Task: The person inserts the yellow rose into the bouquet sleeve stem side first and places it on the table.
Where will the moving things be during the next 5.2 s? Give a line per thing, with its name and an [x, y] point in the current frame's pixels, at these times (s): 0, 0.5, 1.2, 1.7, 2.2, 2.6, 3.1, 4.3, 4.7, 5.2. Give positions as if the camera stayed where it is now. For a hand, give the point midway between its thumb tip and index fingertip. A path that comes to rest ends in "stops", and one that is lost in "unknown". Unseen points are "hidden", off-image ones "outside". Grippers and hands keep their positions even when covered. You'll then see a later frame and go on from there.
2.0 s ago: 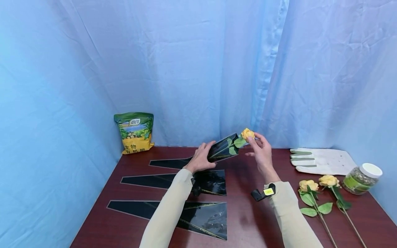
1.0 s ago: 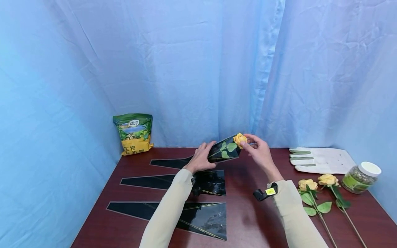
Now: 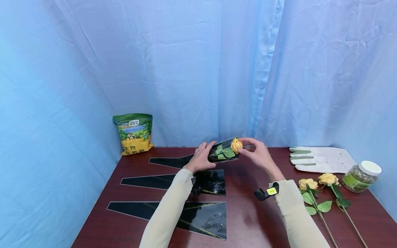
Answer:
yellow rose: [231, 149] [228, 150] [225, 152] [219, 153] [209, 153] [206, 157] stops
black tapered bouquet sleeve: [209, 156] [208, 156] [191, 158] [187, 157] [177, 156] [174, 158] [174, 157] [182, 159] stops
left hand: [219, 152] [219, 152] [218, 151] [215, 151] [204, 152] [202, 155] [201, 154] [198, 145] [197, 157] [204, 181]
right hand: [241, 144] [240, 146] [239, 146] [231, 154] [222, 159] [219, 162] [219, 161] [235, 153] [237, 163] [229, 180]

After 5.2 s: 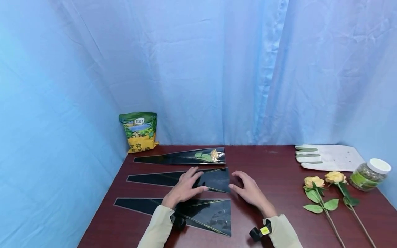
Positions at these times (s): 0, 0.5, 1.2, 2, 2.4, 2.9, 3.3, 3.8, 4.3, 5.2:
left hand: [208, 178] [212, 186] [213, 187] [217, 172] [220, 171] [221, 173] [220, 176] [217, 178] stops
right hand: [234, 178] [230, 182] [228, 175] [235, 166] [236, 166] [232, 164] [228, 165] [228, 167] [222, 170] [222, 169]

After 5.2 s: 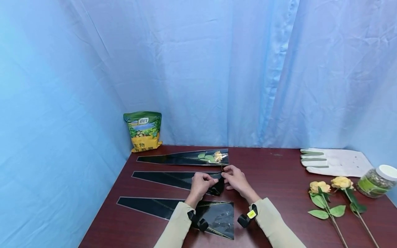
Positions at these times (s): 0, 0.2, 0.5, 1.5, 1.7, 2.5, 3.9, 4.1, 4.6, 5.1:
right hand: [225, 171] [227, 171] [230, 172] [235, 181] [236, 181] [253, 173] unknown

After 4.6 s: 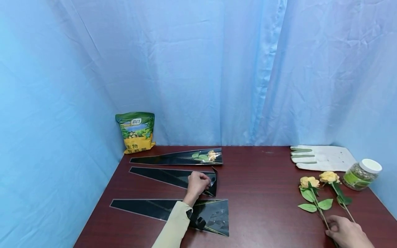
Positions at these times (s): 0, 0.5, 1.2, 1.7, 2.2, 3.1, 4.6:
yellow rose: [315, 198] [314, 197] [318, 181] [327, 171] [328, 167] [333, 175] [292, 163]

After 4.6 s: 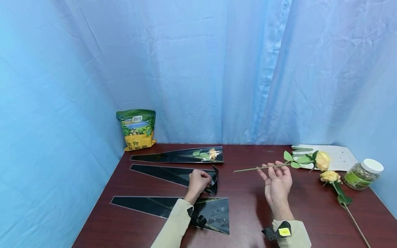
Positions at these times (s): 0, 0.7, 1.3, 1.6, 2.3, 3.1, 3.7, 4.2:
yellow rose: [294, 162] [268, 161] [269, 162] [268, 163] [268, 163] [265, 163] [263, 165] [257, 164]
left hand: [214, 178] [214, 178] [215, 178] [216, 177] [220, 173] [223, 172] [225, 170] [226, 170]
right hand: [274, 163] [251, 164] [251, 166] [251, 167] [250, 166] [248, 166] [244, 168] [241, 166]

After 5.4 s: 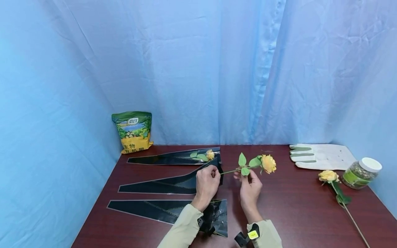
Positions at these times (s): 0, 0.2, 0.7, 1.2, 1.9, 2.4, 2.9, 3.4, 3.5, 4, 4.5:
yellow rose: [247, 166] [247, 166] [237, 168] [237, 168] [239, 167] [234, 168] [231, 168] stops
left hand: [221, 170] [222, 171] [223, 170] [223, 170] [224, 169] [224, 169] [226, 168] [228, 168] stops
right hand: [243, 168] [244, 168] [236, 170] [241, 169] [242, 169] [237, 169] [233, 171] [230, 172] [231, 171] stops

